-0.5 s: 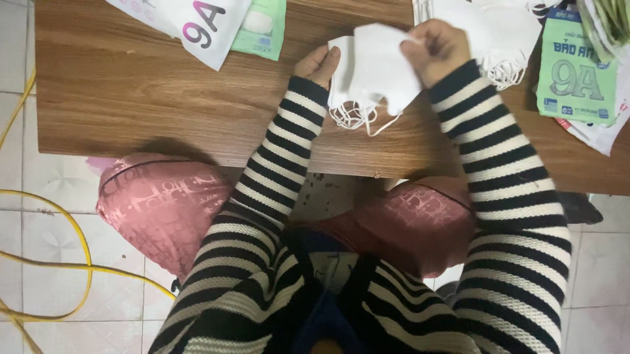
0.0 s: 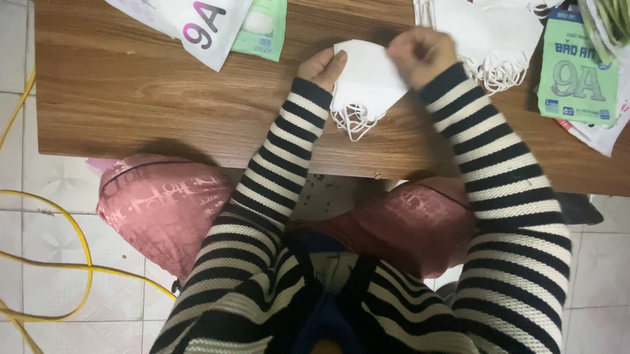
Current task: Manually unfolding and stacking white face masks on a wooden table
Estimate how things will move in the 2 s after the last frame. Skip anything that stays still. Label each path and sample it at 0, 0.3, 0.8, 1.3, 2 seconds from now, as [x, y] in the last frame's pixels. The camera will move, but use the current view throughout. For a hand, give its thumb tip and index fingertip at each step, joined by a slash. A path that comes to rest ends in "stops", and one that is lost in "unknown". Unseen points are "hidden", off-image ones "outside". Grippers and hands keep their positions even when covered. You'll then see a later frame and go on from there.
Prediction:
white face mask: hidden [453, 19] [457, 26] [457, 13] [371, 78]
right hand: [395, 48]/[400, 51] [451, 32]/[477, 1] [441, 44]/outside [473, 17]/[483, 11] [375, 72]/[387, 65]

